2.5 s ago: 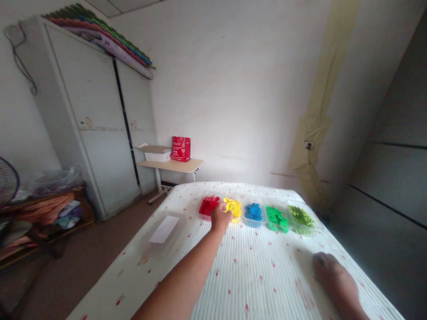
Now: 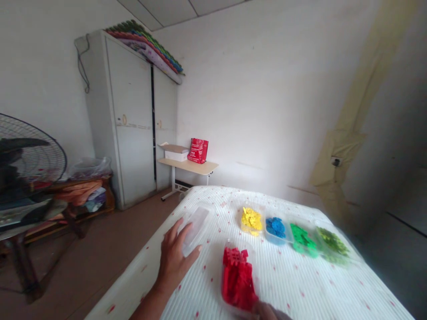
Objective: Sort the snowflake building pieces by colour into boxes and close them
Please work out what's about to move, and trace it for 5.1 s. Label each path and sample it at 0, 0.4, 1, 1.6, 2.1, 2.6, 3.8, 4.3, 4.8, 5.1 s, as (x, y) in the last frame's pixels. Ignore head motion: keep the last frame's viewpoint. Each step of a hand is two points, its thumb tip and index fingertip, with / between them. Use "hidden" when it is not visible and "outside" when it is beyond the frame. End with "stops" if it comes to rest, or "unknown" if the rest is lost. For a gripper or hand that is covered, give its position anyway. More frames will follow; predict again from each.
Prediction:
clear box of red pieces: hidden (245, 298) (245, 298) (245, 298) (245, 299) (246, 300) (258, 299) (257, 301) (258, 302) (257, 295)
clear lid with red and white label: (195, 228) (219, 233) (242, 265) (245, 290) (244, 289) (244, 289) (254, 290) (254, 291) (255, 292) (254, 286)
left hand: (196, 244)/(192, 226) (196, 241)/(219, 241) (218, 257)/(225, 263) (227, 272)/(225, 261) (223, 267)/(226, 248) (224, 266)/(229, 252) (240, 250)/(237, 256) (239, 250)/(236, 256) stops

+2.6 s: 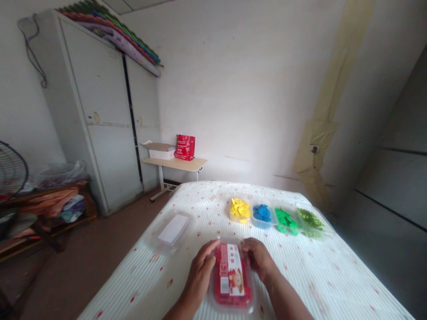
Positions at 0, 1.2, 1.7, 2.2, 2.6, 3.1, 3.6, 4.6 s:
clear box of red pieces: (232, 280) (243, 278) (243, 279) (244, 279) (242, 274) (247, 277) (246, 275) (344, 290)
clear lid with red and white label: (232, 272) (242, 270) (242, 272) (242, 272) (241, 267) (247, 269) (246, 268) (343, 282)
left hand: (214, 255)/(219, 241) (228, 237)/(226, 243) (227, 238)/(225, 244) (227, 239)/(225, 244) (225, 237)/(222, 243) (229, 262)/(224, 253) (224, 282)/(219, 265) (230, 284)/(229, 272)
right hand: (245, 249)/(246, 248) (252, 245)/(253, 247) (248, 241)/(248, 246) unknown

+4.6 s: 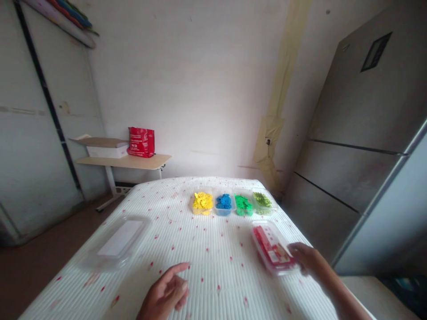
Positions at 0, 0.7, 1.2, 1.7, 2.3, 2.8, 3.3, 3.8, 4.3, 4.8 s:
clear box of red pieces: (273, 252) (297, 259) stops
clear box of yellow pieces: (202, 204) (202, 204) (202, 204) (202, 204) (198, 215) (191, 241) (189, 252) (186, 267) stops
clear lid with red and white label: (274, 245) (301, 254) stops
clear lid with red and white label: (119, 240) (119, 240) (119, 240) (119, 240) (122, 239) (121, 240) (118, 237) (157, 221) (183, 240) (192, 258)
left hand: (185, 279)/(188, 267) (180, 276)/(182, 270) (110, 258)/(106, 247) (119, 258)/(94, 247) (122, 260)/(96, 248) (121, 258)/(99, 246) (114, 255)/(98, 244) (115, 256)/(153, 238) (152, 264)/(161, 276) (171, 258)/(168, 259)

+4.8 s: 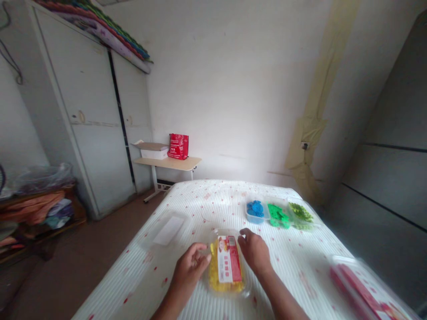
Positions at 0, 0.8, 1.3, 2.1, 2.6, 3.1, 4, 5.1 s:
clear box of yellow pieces: (225, 268) (225, 268) (226, 267) (226, 267) (226, 267) (226, 267) (226, 270) (255, 274)
clear lid with red and white label: (228, 260) (226, 260) (227, 259) (227, 260) (226, 260) (226, 260) (226, 261) (255, 265)
left hand: (210, 256)/(206, 255) (212, 237)/(212, 238) (213, 234)/(209, 241) (217, 230)/(214, 235) (217, 230)/(215, 236) (216, 235)/(209, 246) (213, 261)/(204, 275) (243, 276)/(241, 282)
right hand: (243, 238)/(240, 235) (239, 236)/(242, 241) (239, 237)/(241, 239) (234, 229)/(237, 235) (232, 230)/(236, 235) (243, 243)/(245, 252) (244, 258)/(247, 265) (346, 245)/(344, 246)

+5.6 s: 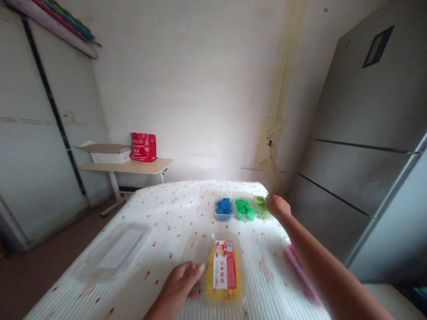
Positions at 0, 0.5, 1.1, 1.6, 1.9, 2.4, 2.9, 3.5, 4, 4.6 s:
clear box of yellow pieces: (223, 273) (223, 273) (223, 273) (223, 273) (228, 276) (266, 217) (281, 222) (281, 228) stops
clear box of blue pieces: (223, 209) (223, 209) (189, 212) (178, 214) stops
clear box of green pieces: (244, 210) (243, 210) (209, 213) (201, 214) stops
clear box of lime-green pieces: (262, 207) (260, 207) (229, 207) (223, 210) stops
clear lid with red and white label: (224, 265) (224, 265) (224, 265) (224, 265) (228, 268) (266, 212) (282, 218) (282, 223) stops
left hand: (202, 265)/(197, 280) (220, 219)/(226, 214) (177, 222)/(183, 222) (184, 248)/(187, 251) (201, 280)/(208, 284) (222, 277)/(230, 269) (213, 280)/(218, 279) (215, 278)/(219, 279) (170, 266)/(178, 263) (94, 266)/(86, 257)
right hand: (269, 201)/(267, 203) (256, 209)/(257, 206) (221, 212)/(223, 209) (229, 227)/(230, 224) (240, 255)/(235, 243) (276, 207)/(271, 198) (281, 209)/(279, 205) (283, 208)/(285, 202) (231, 199)/(228, 200) (179, 231)/(179, 224)

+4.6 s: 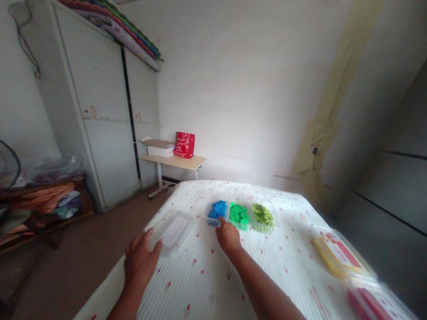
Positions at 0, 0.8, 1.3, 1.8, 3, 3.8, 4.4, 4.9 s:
clear box of blue pieces: (218, 212) (218, 249) (219, 291) stops
plain clear lid: (171, 232) (171, 232) (170, 231) (164, 226) (231, 286) (222, 283) stops
left hand: (157, 238)/(152, 230) (152, 236)/(150, 236) (147, 238)/(149, 238) (140, 239)/(140, 237) (200, 254)/(205, 257) (204, 246)/(202, 251) (204, 241)/(200, 251) (205, 242)/(202, 249)

